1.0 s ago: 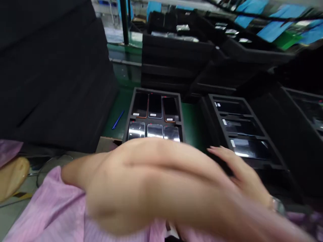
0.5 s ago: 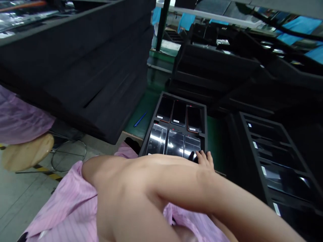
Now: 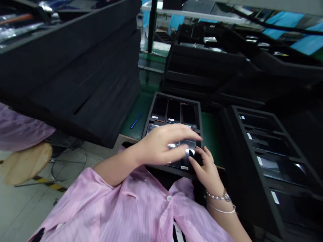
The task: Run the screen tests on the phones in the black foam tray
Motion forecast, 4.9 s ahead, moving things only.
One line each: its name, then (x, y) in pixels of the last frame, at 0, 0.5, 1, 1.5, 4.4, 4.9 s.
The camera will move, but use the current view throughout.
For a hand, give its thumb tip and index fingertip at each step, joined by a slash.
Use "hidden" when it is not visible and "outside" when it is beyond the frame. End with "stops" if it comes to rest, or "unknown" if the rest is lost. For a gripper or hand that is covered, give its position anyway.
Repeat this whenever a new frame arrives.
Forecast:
left hand: (183, 150)/(195, 143) (162, 137)/(167, 127) (163, 137)/(168, 127) (180, 144)/(184, 133) (169, 113)/(167, 108) (172, 112)/(168, 116)

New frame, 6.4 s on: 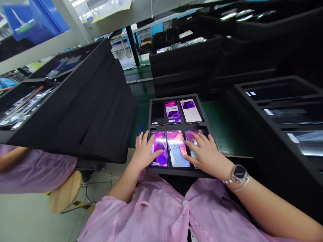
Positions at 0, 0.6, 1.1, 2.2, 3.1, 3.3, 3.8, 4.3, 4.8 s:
left hand: (161, 149)/(155, 136) (164, 116)/(154, 108) (164, 116)/(157, 112) (160, 115)/(160, 114) (156, 158)/(154, 146) (154, 168)/(153, 158) (160, 155)/(155, 143) (159, 150)/(153, 135) (160, 113)/(153, 108)
right hand: (183, 153)/(183, 141) (187, 108)/(183, 106) (186, 109)/(181, 110) (193, 106)/(195, 97) (203, 155)/(197, 147) (199, 174)/(194, 164) (169, 166)/(172, 149) (192, 158)/(195, 139) (191, 110)/(187, 106)

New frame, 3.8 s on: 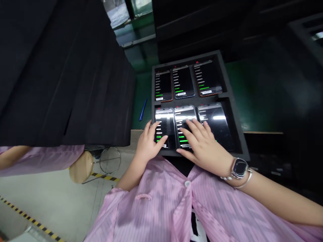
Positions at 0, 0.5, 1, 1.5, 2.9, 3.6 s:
left hand: (166, 137)/(159, 123) (165, 132)/(156, 115) (163, 85)/(155, 79) (162, 89)/(157, 84) (173, 151)/(171, 139) (168, 105)/(161, 91)
right hand: (178, 148)/(180, 130) (207, 139)/(212, 116) (207, 78)/(201, 71) (206, 79)/(202, 74) (208, 147)/(199, 143) (248, 113)/(238, 106)

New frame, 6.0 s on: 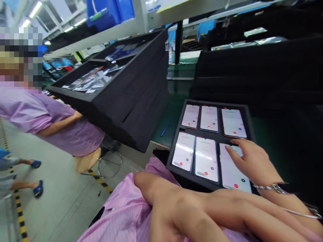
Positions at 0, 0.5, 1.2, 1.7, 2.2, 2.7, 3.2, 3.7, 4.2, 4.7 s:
right hand: (227, 146)/(227, 142) (227, 148)/(229, 145) (226, 137)/(226, 139) (247, 123)/(244, 125) (243, 125)/(241, 128) (240, 128)/(240, 130) (242, 132)/(238, 133) (242, 135)/(236, 135) stops

